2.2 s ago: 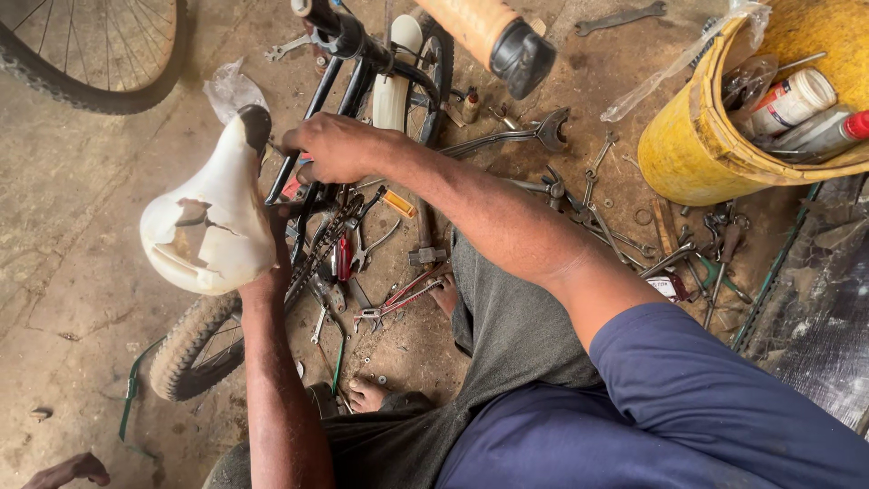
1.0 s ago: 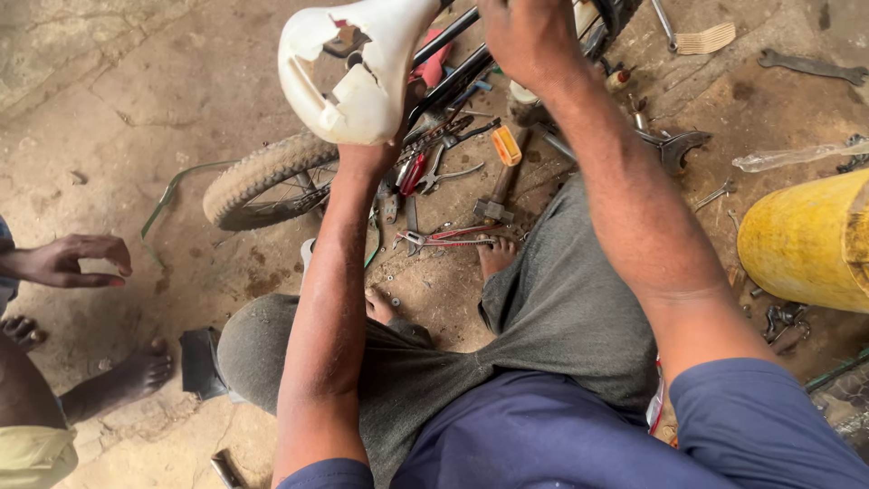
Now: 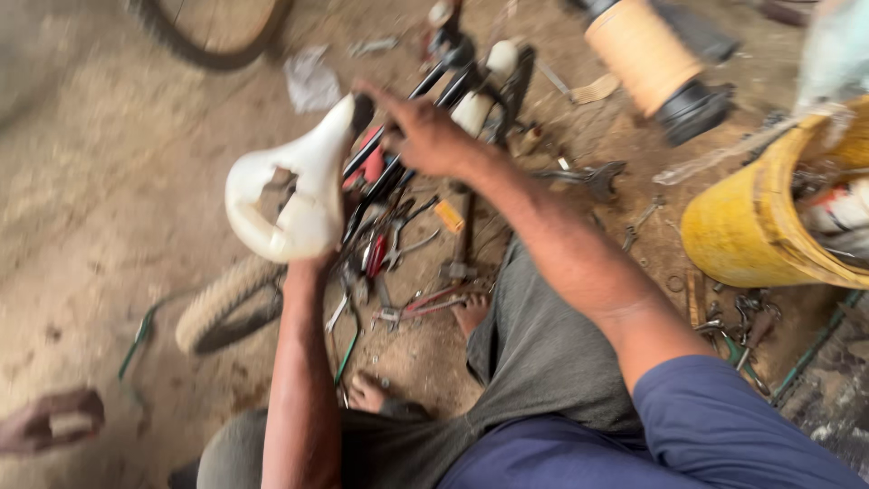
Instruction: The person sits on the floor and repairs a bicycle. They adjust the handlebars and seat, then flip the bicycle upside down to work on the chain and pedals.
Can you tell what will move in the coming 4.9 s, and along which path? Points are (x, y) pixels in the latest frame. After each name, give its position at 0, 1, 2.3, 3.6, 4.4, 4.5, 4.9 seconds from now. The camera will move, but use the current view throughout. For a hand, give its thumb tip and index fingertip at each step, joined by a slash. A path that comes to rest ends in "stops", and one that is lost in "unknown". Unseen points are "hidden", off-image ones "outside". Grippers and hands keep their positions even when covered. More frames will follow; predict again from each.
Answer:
right hand: (388, 143)/(367, 83) (378, 133)/(350, 71) (372, 157)/(342, 89) (370, 129)/(363, 51) (364, 144)/(341, 69) (367, 150)/(333, 80) (356, 148)/(331, 81)

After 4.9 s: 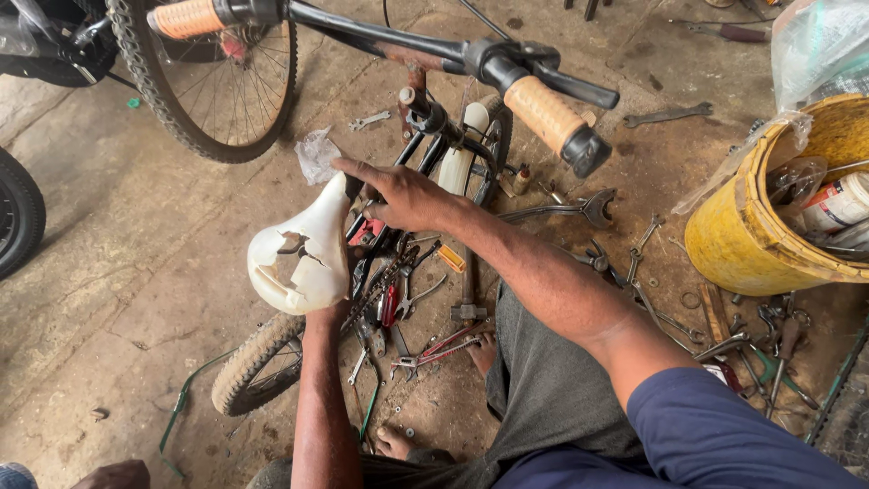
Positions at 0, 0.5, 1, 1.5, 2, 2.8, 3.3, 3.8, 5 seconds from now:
right hand: (360, 209)/(333, 156) (373, 212)/(343, 154) (377, 209)/(354, 157) (324, 216)/(309, 155) (352, 219)/(320, 163) (380, 175)/(371, 120) (379, 205)/(350, 143) stops

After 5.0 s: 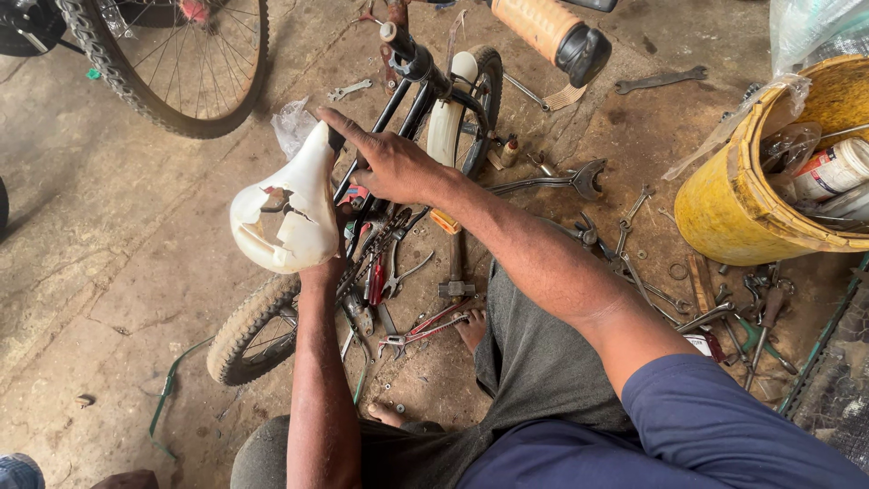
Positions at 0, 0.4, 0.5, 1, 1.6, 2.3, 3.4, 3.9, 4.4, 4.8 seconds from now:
left hand: (340, 213)/(331, 197) (342, 212)/(333, 199) (341, 216)/(333, 202) (331, 229)/(330, 209) (341, 204)/(336, 192) (336, 186)/(335, 186) (333, 214)/(328, 195) (339, 213)/(328, 196) (332, 222)/(329, 202) (333, 220)/(329, 200)
right hand: (357, 177)/(331, 103) (354, 156)/(340, 84) (355, 158)/(332, 91) (362, 172)/(322, 101) (372, 153)/(357, 95) (372, 165)/(363, 128) (364, 167)/(328, 103) (361, 170)/(328, 103) stops

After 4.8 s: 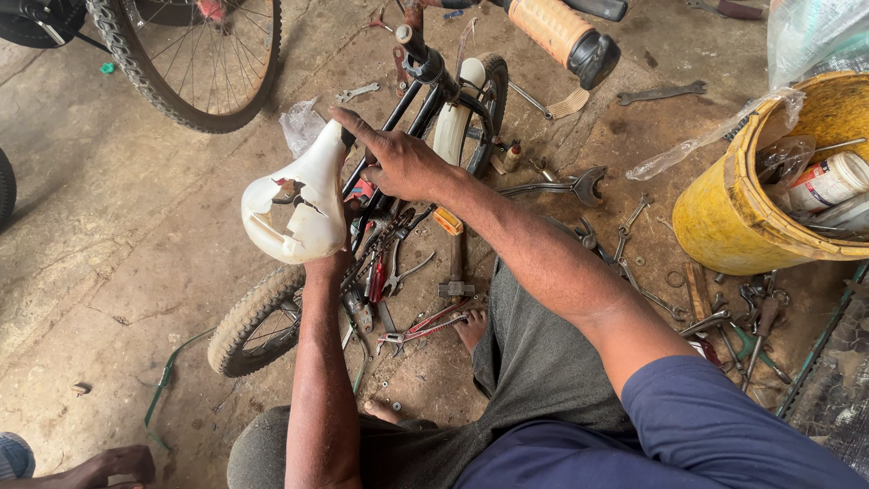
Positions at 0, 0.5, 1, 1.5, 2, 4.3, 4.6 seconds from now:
small black bicycle with cracked white saddle: (372, 204) (373, 204) (374, 197) (376, 201) (374, 202) (395, 224) (386, 193)
left hand: (340, 220)/(337, 200) (344, 215)/(339, 199) (340, 218)/(348, 198) (344, 217)/(345, 196) (348, 212)/(344, 193) (341, 234)/(339, 220) (337, 205)/(331, 191)

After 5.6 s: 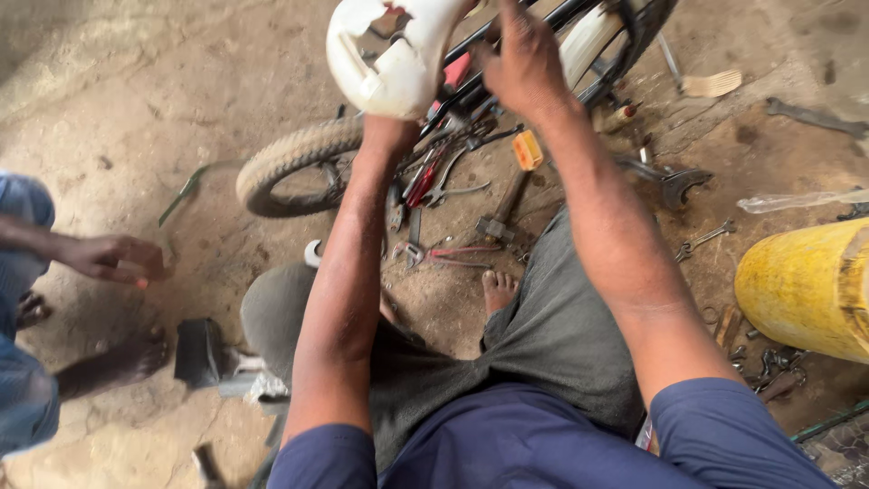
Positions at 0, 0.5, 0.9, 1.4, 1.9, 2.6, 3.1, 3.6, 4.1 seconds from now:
left hand: (416, 101)/(423, 76) (396, 110)/(408, 81) (403, 104)/(405, 79) (407, 103)/(408, 75) (405, 96)/(405, 76) (420, 93)/(422, 69) (419, 98)/(420, 76) stops
right hand: (474, 47)/outside (457, 55)/outside (456, 60)/outside (486, 17)/outside outside (463, 105)/(455, 43) (392, 241)/(363, 206) (458, 76)/(473, 21) (456, 72)/outside

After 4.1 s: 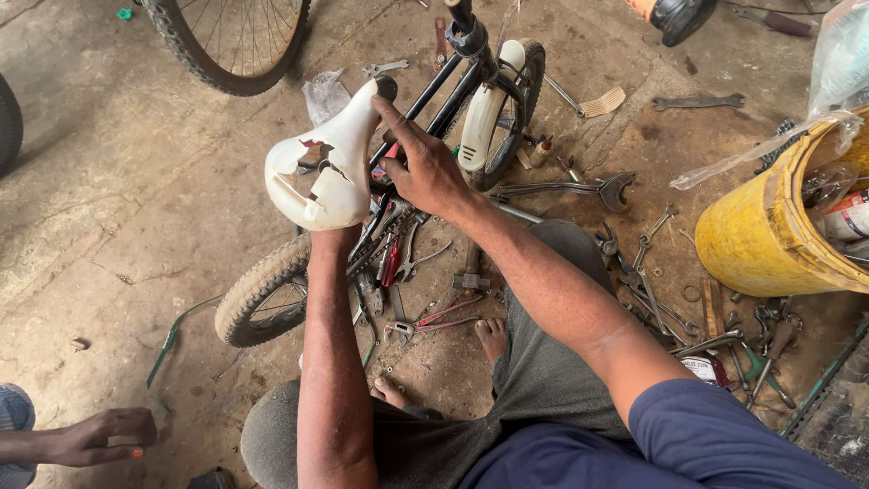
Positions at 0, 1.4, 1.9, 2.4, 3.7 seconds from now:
left hand: (356, 190)/(353, 174) (364, 180)/(358, 163) (362, 185)/(360, 168) (366, 187)/(363, 171) (374, 184)/(368, 169)
right hand: (386, 163)/(382, 95) (394, 156)/(389, 81) (397, 151)/(394, 78) (401, 146)/(398, 70) (391, 152)/(392, 74)

